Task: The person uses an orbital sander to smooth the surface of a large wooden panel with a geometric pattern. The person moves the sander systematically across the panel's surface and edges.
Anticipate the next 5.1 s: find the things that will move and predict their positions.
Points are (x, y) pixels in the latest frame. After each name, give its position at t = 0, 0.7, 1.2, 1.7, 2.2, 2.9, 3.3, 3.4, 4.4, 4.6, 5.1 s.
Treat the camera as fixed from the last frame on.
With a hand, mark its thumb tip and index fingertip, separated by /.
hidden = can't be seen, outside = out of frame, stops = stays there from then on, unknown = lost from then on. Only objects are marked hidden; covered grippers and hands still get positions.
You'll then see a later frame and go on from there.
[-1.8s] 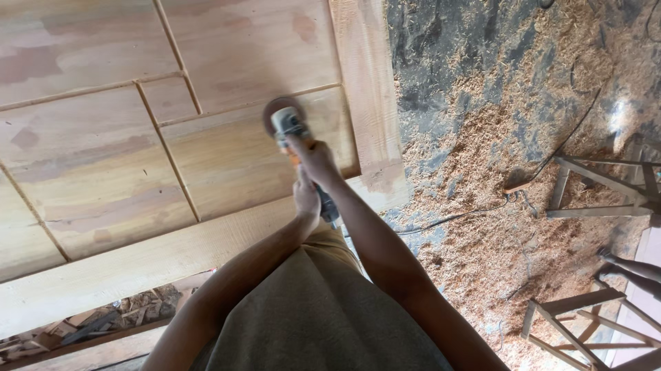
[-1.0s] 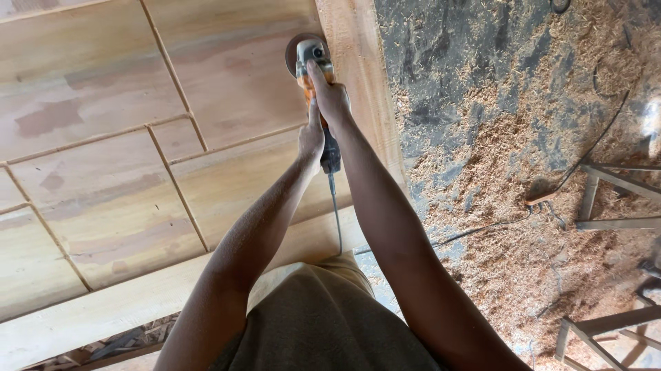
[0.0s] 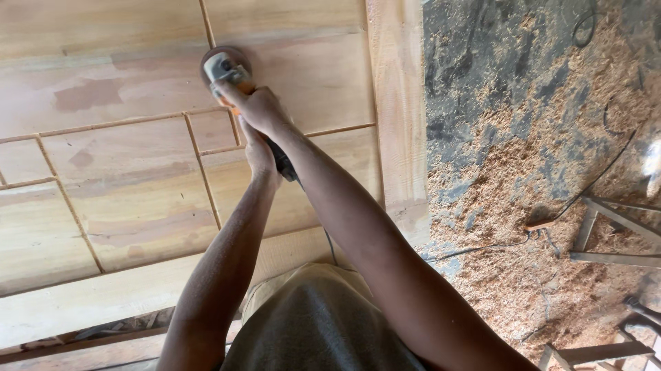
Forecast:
orange and grey corded disc sander: (244, 104) (380, 112) (284, 133) (340, 155) (302, 146) (351, 87) (382, 80) (383, 75) (388, 100) stops
left hand: (243, 123)/(272, 126) (378, 123)/(388, 152) (282, 151)/(309, 165) (343, 168)/(360, 184) (300, 163)/(321, 178) (348, 98)/(366, 125) (382, 87)/(391, 117) (381, 88)/(389, 117) (382, 111)/(394, 138) (378, 107)/(390, 134) (379, 118)/(387, 141)
right hand: (223, 87)/(241, 108) (384, 90)/(371, 111) (268, 116)/(273, 134) (334, 141)/(334, 157) (292, 133)/(294, 148) (348, 59)/(341, 84) (389, 45)/(376, 76) (390, 44)/(374, 74) (390, 73)/(376, 97) (390, 68)/(374, 94) (389, 82)/(375, 109)

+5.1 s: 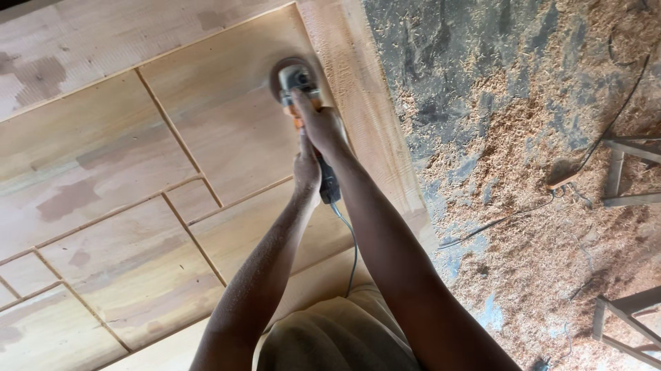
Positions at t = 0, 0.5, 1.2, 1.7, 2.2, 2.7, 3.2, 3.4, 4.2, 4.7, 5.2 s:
orange and grey corded disc sander: (306, 115) (308, 85) (296, 68) (313, 107) (308, 87) (322, 135) (345, 182) (329, 136) (255, 113) (208, 133) (320, 108)
left hand: (302, 132)/(327, 150) (304, 96)/(327, 118) (289, 77)/(305, 97) (306, 118)/(323, 136) (301, 99)/(311, 118) (313, 148)/(326, 153) (340, 194)/(352, 210) (323, 148)/(336, 160) (251, 127)/(284, 147) (210, 149)/(243, 143) (320, 119)/(341, 145)
right hand: (298, 96)/(300, 123) (301, 56)/(303, 86) (289, 38)/(288, 66) (307, 81)/(302, 105) (306, 58)/(303, 79) (319, 115)/(315, 142) (346, 166)/(339, 186) (326, 115)/(321, 136) (234, 88)/(246, 114) (182, 117)/(210, 132) (316, 77)/(324, 100)

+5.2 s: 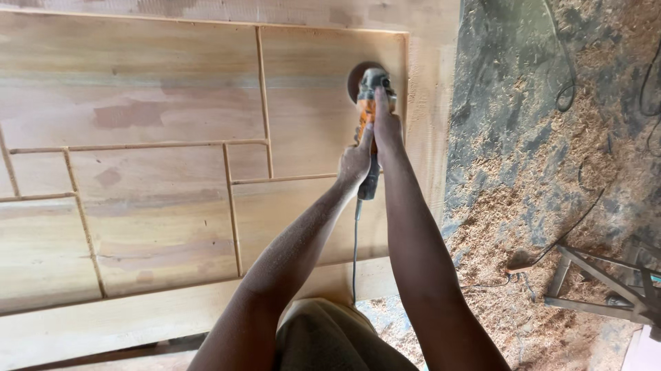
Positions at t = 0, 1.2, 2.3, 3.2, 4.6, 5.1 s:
orange and grey corded disc sander: (370, 120) (401, 121) (269, 93) (292, 100) (308, 114) (373, 125)
left hand: (369, 128)/(375, 158) (402, 130)/(401, 158) (263, 100)/(290, 112) (290, 111)/(316, 125) (303, 129)/(329, 141) (371, 135)/(377, 162)
right hand: (380, 91)/(373, 115) (411, 96)/(395, 120) (253, 59)/(261, 90) (284, 68)/(290, 99) (298, 93)/(302, 116) (381, 97)/(370, 119)

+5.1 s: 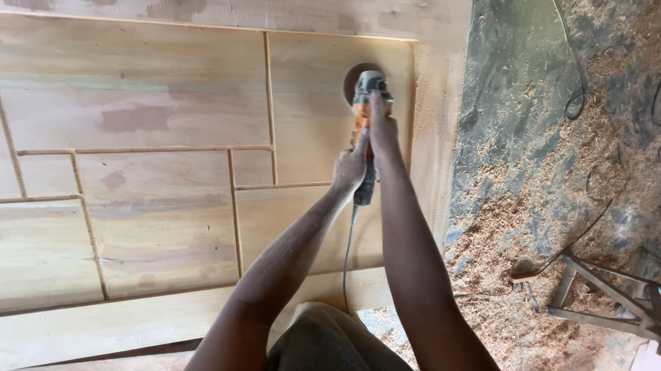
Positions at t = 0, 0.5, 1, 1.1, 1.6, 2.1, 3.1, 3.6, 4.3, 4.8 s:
orange and grey corded disc sander: (367, 123) (263, 118) (381, 142) (362, 143) (358, 166) (284, 133) (313, 117) (300, 133) (320, 196) (332, 199)
left hand: (365, 132)/(370, 160) (260, 137)/(288, 148) (378, 151)/(383, 175) (360, 155)/(370, 175) (357, 178)/(370, 195) (282, 153)/(308, 155) (309, 128)/(328, 153) (304, 147)/(326, 167) (325, 215)/(336, 207) (330, 211)/(346, 227)
right hand: (375, 94)/(364, 117) (253, 99)/(261, 124) (393, 116)/(378, 135) (368, 120)/(356, 142) (360, 144)/(351, 162) (272, 115)/(279, 139) (307, 92)/(304, 114) (296, 110)/(296, 136) (313, 187)/(317, 202) (329, 182)/(326, 194)

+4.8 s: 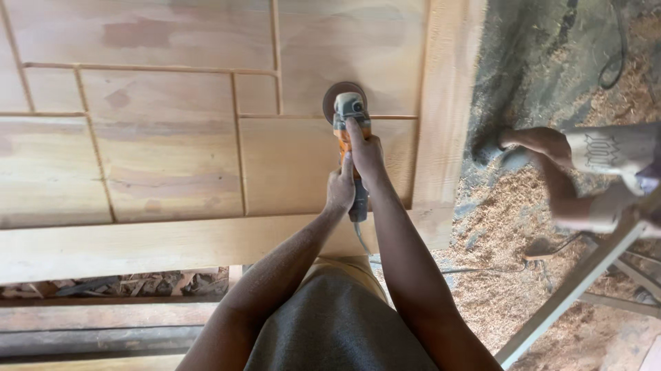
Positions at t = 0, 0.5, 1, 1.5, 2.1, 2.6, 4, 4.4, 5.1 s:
orange and grey corded disc sander: (351, 142) (191, 144) (262, 176) (273, 179) (361, 192) (326, 185) (341, 183) (310, 170) (230, 169)
left hand: (348, 154)/(361, 174) (189, 162)/(222, 161) (267, 196)/(282, 202) (275, 201)/(296, 204) (360, 207)/(362, 224) (325, 203)/(329, 217) (339, 198)/(342, 217) (308, 189)/(314, 200) (234, 190)/(262, 199)
right hand: (350, 122)/(345, 138) (158, 129)/(176, 144) (250, 163)/(255, 182) (270, 173)/(274, 188) (369, 178)/(357, 188) (329, 173)/(321, 182) (325, 182)/(328, 176) (290, 171)/(296, 168) (214, 183)/(225, 177)

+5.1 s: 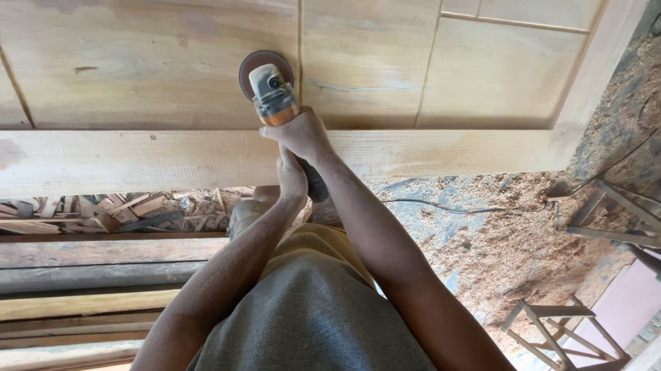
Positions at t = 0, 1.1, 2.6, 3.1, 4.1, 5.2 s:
orange and grey corded disc sander: (283, 118) (338, 123) (422, 137) (341, 123) (385, 135) (376, 134)
left hand: (286, 142)/(311, 151) (329, 142)/(343, 161) (415, 147)/(408, 171) (341, 144)/(352, 153) (379, 152)/(378, 171) (369, 150)/(374, 167)
right hand: (270, 133)/(279, 127) (319, 129)/(327, 123) (409, 134)/(412, 126) (327, 131)/(331, 122) (370, 138)/(373, 131) (357, 136)/(361, 124)

